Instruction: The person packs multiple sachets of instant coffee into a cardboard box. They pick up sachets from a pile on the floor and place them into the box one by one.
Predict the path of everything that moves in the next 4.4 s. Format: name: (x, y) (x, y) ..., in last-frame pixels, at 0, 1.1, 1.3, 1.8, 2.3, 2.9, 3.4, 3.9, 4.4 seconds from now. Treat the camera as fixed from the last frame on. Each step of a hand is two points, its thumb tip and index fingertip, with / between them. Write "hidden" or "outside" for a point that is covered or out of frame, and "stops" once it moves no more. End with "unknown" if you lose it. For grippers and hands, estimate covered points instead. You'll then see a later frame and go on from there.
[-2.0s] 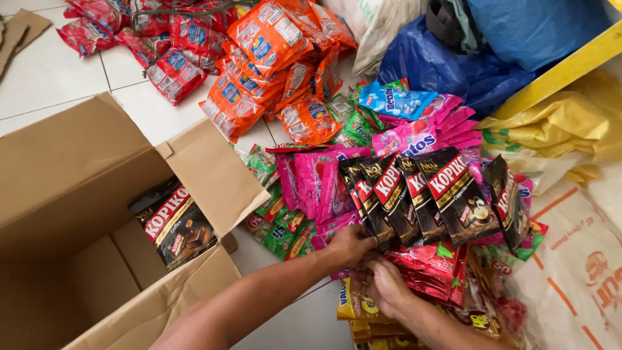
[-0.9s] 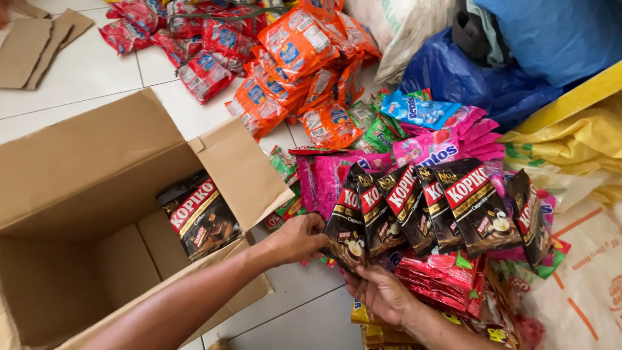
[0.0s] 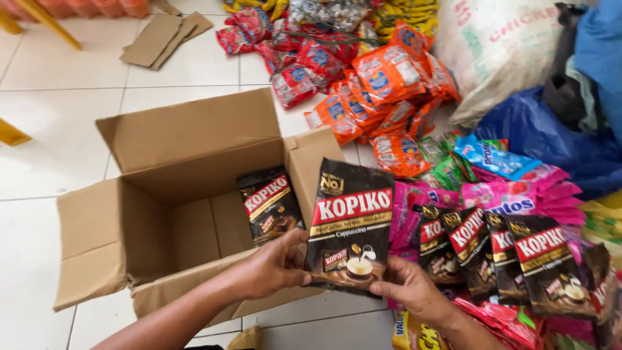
black Kopiko Cappuccino sachet: (351, 226) (263, 199) stops
left hand: (309, 281)/(314, 248) (245, 237)/(239, 225) (249, 240)/(245, 226) (252, 241)/(247, 222) (251, 240)/(248, 223) (253, 244)/(244, 243) (267, 215)/(254, 222) (382, 249)/(375, 240) (429, 280)/(419, 267)
right hand: (374, 286)/(366, 272) (295, 206)/(294, 210) (291, 217)/(289, 218) (291, 220)/(290, 218) (281, 224)/(283, 227) (270, 242)/(284, 231) (317, 263)/(313, 253) (393, 296)/(384, 294) (430, 291)/(412, 298)

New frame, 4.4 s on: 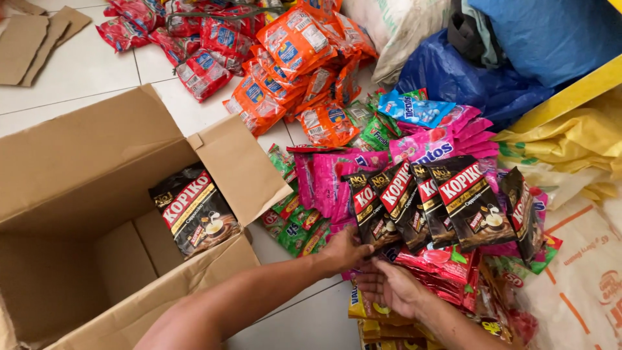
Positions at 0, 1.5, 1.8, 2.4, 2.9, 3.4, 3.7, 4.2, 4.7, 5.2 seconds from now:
black Kopiko Cappuccino sachet: (372, 211) (252, 199) (173, 181) (180, 210) (184, 209) (187, 209) (188, 208) (189, 210) stops
black Kopiko Cappuccino sachet: (471, 202) (471, 202) (471, 202) (471, 202) (471, 202) (471, 202) (471, 202) (471, 202) (471, 202) (455, 196)
left hand: (373, 250)/(364, 238) (218, 257)/(214, 247) (159, 242)/(151, 225) (168, 250)/(162, 244) (175, 247)/(175, 241) (178, 247)/(175, 239) (185, 251)/(178, 241) (183, 239)/(164, 217) (319, 241)/(322, 225) (429, 237)/(423, 224)
right hand: (377, 259)/(362, 269) (283, 244)/(279, 232) (223, 215)/(232, 205) (222, 214)/(222, 220) (219, 220)/(220, 227) (218, 229)/(220, 231) (217, 235)/(218, 230) (239, 263)/(227, 247) (342, 270)/(339, 255) (470, 226)/(472, 223)

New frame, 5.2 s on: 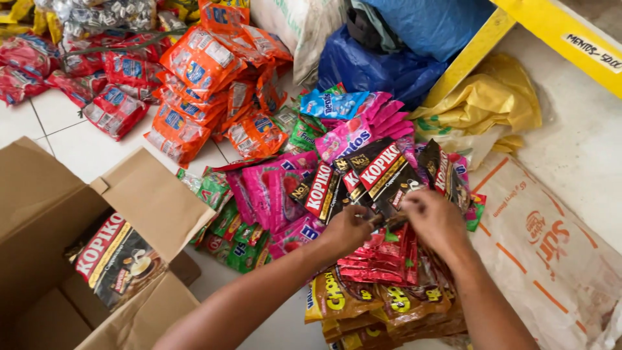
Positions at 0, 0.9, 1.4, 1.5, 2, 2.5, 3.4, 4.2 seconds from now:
black Kopiko Cappuccino sachet: (391, 181) (372, 193) (258, 218) (232, 219) (83, 221) (109, 256) (102, 252) (107, 262)
black Kopiko Cappuccino sachet: (355, 189) (355, 189) (355, 189) (355, 189) (355, 189) (355, 189) (355, 189) (371, 189)
left hand: (370, 226)/(365, 214) (353, 219)/(351, 222) (240, 268)/(232, 266) (212, 277)/(204, 273) (74, 285)/(66, 270) (101, 306)/(93, 306) (111, 299)/(97, 301) (291, 271)/(291, 247)
right hand: (401, 207)/(404, 204) (407, 212)/(401, 208) (306, 240)/(301, 229) (279, 241)/(274, 232) (151, 234)/(152, 219) (153, 253)/(159, 247) (162, 208)/(151, 214) (377, 197)/(382, 182)

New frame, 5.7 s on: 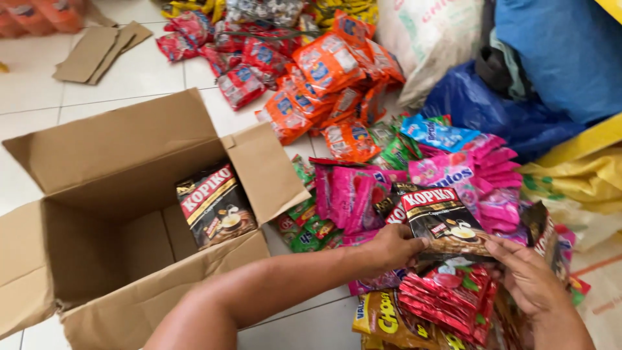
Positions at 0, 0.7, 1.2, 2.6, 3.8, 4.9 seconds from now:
black Kopiko Cappuccino sachet: (445, 224) (289, 165) (207, 187) (219, 200) (210, 197) (210, 197)
black Kopiko Cappuccino sachet: (397, 209) (397, 209) (397, 209) (397, 209) (397, 209) (414, 221)
left hand: (427, 243)/(420, 253) (259, 219)/(255, 214) (184, 228)/(179, 224) (197, 236)/(186, 237) (304, 251)/(308, 233) (411, 255)/(404, 242)
right hand: (493, 246)/(481, 237) (333, 201)/(329, 185) (237, 204)/(238, 190) (246, 215)/(248, 204) (384, 232)/(385, 219) (442, 235)/(446, 239)

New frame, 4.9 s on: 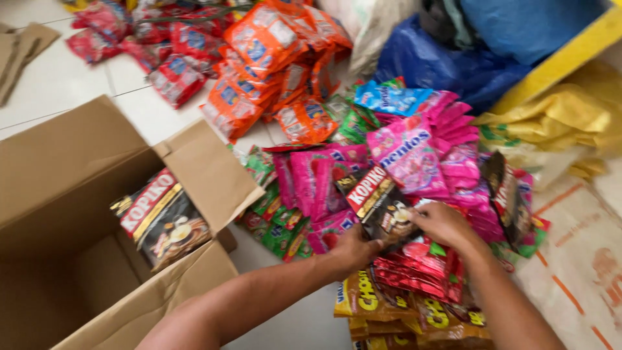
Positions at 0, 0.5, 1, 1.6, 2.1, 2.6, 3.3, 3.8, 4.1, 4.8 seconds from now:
black Kopiko Cappuccino sachet: (381, 206) (355, 188) (170, 190) (153, 224) (148, 221) (149, 216) (147, 203) (160, 195) stops
left hand: (381, 243)/(375, 229) (342, 239)/(337, 228) (160, 255)/(152, 246) (140, 275)/(130, 269) (145, 274)/(135, 279) (151, 271)/(138, 280) (165, 269)/(155, 261) (167, 272)/(156, 252) (245, 278)/(249, 260) (350, 291)/(341, 280)
right hand: (410, 216)/(415, 217) (398, 215)/(389, 209) (222, 210)/(221, 193) (190, 243)/(187, 229) (189, 240)/(187, 221) (190, 234)/(182, 225) (193, 243)/(191, 244) (229, 269)/(210, 263) (325, 268)/(319, 260) (384, 320)/(390, 311)

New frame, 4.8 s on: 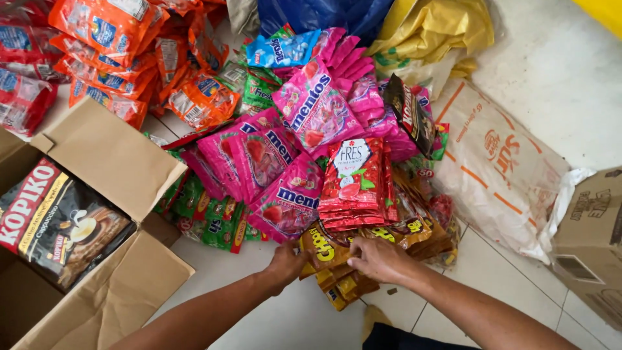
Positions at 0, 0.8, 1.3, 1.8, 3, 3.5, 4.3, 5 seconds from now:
black Kopiko Cappuccino sachet: (410, 115) (410, 115) (407, 127) (410, 128) (140, 176) (29, 248) outside (3, 227)
left hand: (312, 253)/(301, 246) (311, 249)/(311, 261) (419, 210)/(414, 212) (419, 169)/(401, 169) (147, 254)/(126, 230) (56, 297)/(41, 281) (62, 294)/(19, 275) (90, 309)/(54, 300)
right hand: (348, 266)/(352, 256) (362, 236)/(365, 243) (437, 144)/(435, 140) (428, 154)/(425, 146) (233, 188)/(228, 175) (115, 234)/(114, 224) (87, 241)/(73, 229) (254, 205)/(241, 190)

